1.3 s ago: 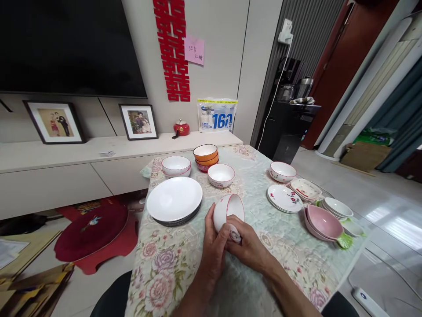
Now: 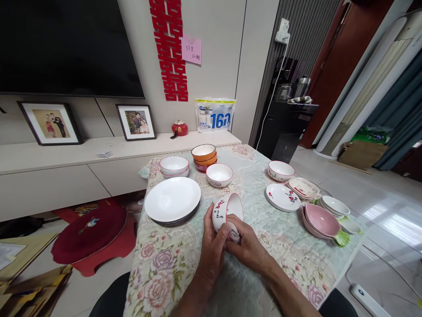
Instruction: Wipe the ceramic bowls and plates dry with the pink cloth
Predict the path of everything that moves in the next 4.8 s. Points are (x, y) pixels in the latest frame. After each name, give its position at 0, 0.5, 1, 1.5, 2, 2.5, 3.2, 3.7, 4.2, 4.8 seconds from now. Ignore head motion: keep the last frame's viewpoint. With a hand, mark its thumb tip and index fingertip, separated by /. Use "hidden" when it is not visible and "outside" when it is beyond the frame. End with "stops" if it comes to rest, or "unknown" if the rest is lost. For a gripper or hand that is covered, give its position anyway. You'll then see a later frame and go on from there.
white bowl with red rim and foot: (228, 214) (228, 214) (228, 212) (227, 215) (230, 217) (234, 224) (236, 222) (234, 226) (230, 219) (233, 220)
pink cloth: (233, 232) (235, 232) (224, 216) (223, 217) (224, 224) (234, 211) (235, 230) (236, 210) (222, 218) (252, 223)
left hand: (225, 222)/(213, 204) (229, 224)/(214, 204) (222, 221)/(212, 205) (217, 219)/(212, 205) (215, 219)/(214, 205) (227, 224)/(221, 207) (225, 224)/(219, 208) (226, 225)/(221, 208) (221, 221)/(214, 206) (216, 220)/(222, 210)
right hand: (221, 239)/(220, 235) (224, 232)/(225, 236) (226, 237)/(224, 240) (231, 240)/(222, 242) (230, 241)/(218, 235) (238, 226)/(230, 225) (227, 240)/(221, 235) (236, 227)/(228, 224) (224, 246)/(218, 248) (241, 232)/(237, 224)

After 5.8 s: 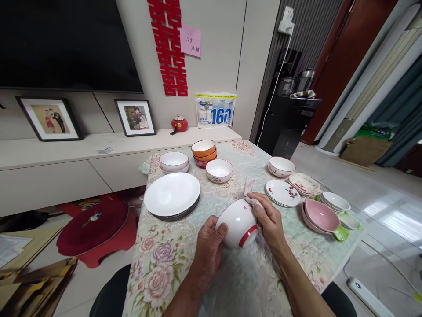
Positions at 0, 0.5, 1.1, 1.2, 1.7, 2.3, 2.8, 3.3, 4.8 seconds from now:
white bowl with red rim and foot: (237, 224) (238, 218) (238, 212) (237, 211) (234, 220) (241, 230) (224, 225) (234, 222) (234, 230)
pink cloth: (251, 194) (222, 199) (215, 205) (212, 207) (237, 193) (249, 202) (227, 205) (249, 202) (238, 200)
left hand: (226, 223)/(222, 229) (226, 224)/(225, 230) (222, 221)/(223, 219) (223, 223)/(223, 218) (221, 221)/(220, 232) (231, 227)/(234, 228) (228, 225)/(229, 221) (224, 221)/(228, 217) (230, 229)/(228, 227)
right hand: (255, 205)/(248, 196) (229, 225)/(220, 211) (223, 234)/(214, 219) (218, 236)/(208, 225) (249, 198)/(242, 193) (253, 198)/(252, 202) (232, 226)/(222, 210) (253, 198)/(243, 195) (246, 212)/(238, 204)

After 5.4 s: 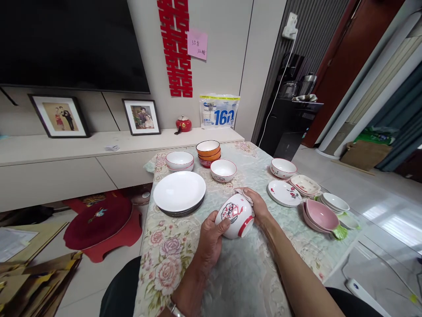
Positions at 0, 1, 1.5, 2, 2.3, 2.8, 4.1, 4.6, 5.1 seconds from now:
white bowl with red rim and foot: (235, 217) (236, 223) (236, 223) (229, 218) (219, 219) (228, 213) (231, 218) (228, 218) (226, 216)
pink cloth: (243, 193) (243, 195) (244, 197) (235, 194) (221, 197) (243, 199) (236, 195) (227, 196) (235, 194)
left hand: (230, 219)/(228, 215) (230, 219)/(227, 226) (233, 222)/(229, 227) (224, 215)/(225, 219) (224, 216)/(225, 215) (219, 211)/(222, 215) (225, 215)/(224, 218) (224, 214)/(226, 211) (223, 213)/(226, 208)

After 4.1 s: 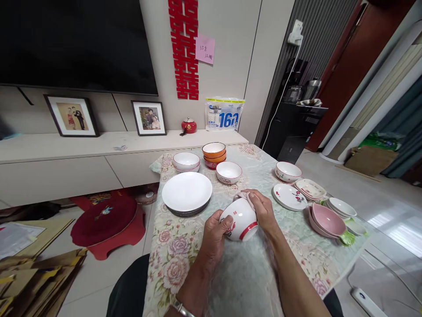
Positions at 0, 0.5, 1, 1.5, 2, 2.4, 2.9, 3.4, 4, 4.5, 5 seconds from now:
white bowl with red rim and foot: (239, 219) (236, 219) (234, 217) (235, 214) (242, 220) (238, 222) (242, 221) (245, 218) (235, 225) (238, 219) (247, 219)
pink cloth: (243, 196) (235, 197) (242, 195) (246, 195) (253, 198) (240, 202) (242, 196) (257, 198) (235, 206) (244, 197) (260, 199)
left hand: (233, 216)/(231, 219) (232, 215)/(233, 212) (231, 213)/(233, 209) (227, 212)/(228, 208) (235, 216)/(233, 222) (236, 218)/(234, 221) (237, 219)/(235, 221) (235, 216)/(238, 214) (235, 218)/(238, 216) (230, 213)/(233, 208) (236, 217)/(238, 217)
right hand: (249, 194)/(242, 193) (240, 195)/(232, 192) (245, 204)/(240, 192) (246, 189)/(239, 190) (255, 193)/(248, 194) (246, 204)/(238, 196) (245, 193)/(240, 198) (254, 193)/(254, 201) (241, 210)/(234, 200) (248, 193)/(239, 191) (258, 194)/(253, 201)

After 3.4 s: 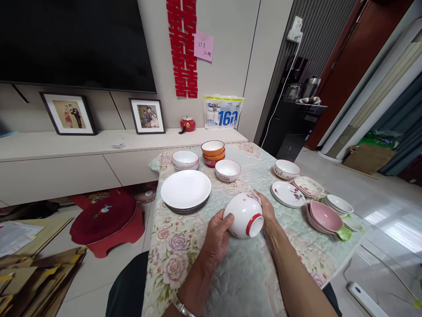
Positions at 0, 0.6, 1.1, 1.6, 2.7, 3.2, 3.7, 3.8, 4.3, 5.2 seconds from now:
white bowl with red rim and foot: (243, 215) (233, 222) (237, 216) (246, 216) (238, 216) (244, 221) (234, 224) (239, 221) (245, 222) (241, 205)
pink cloth: (256, 195) (233, 204) (242, 194) (259, 196) (249, 194) (257, 200) (232, 208) (241, 201) (266, 216) (245, 214)
right hand: (253, 191)/(253, 199) (240, 207)/(232, 198) (247, 191)/(238, 189) (257, 192)/(252, 198) (250, 191)/(244, 194) (257, 195)/(252, 199) (238, 209)/(231, 199) (246, 199)/(238, 194) (259, 202)/(255, 205) (241, 214)/(242, 212)

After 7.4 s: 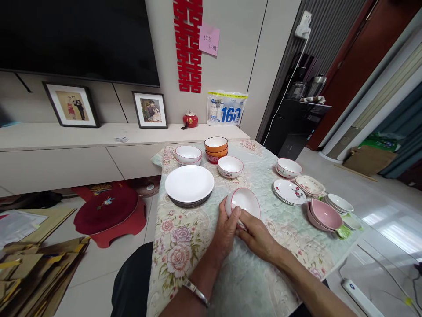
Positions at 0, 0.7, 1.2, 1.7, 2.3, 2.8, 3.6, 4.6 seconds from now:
right hand: (239, 228)/(230, 220) (241, 230)/(230, 219) (241, 224)/(235, 223) (247, 226)/(240, 225) (248, 226)/(239, 225) (247, 230)/(236, 227) (245, 225)/(238, 226) (248, 229)/(236, 226)

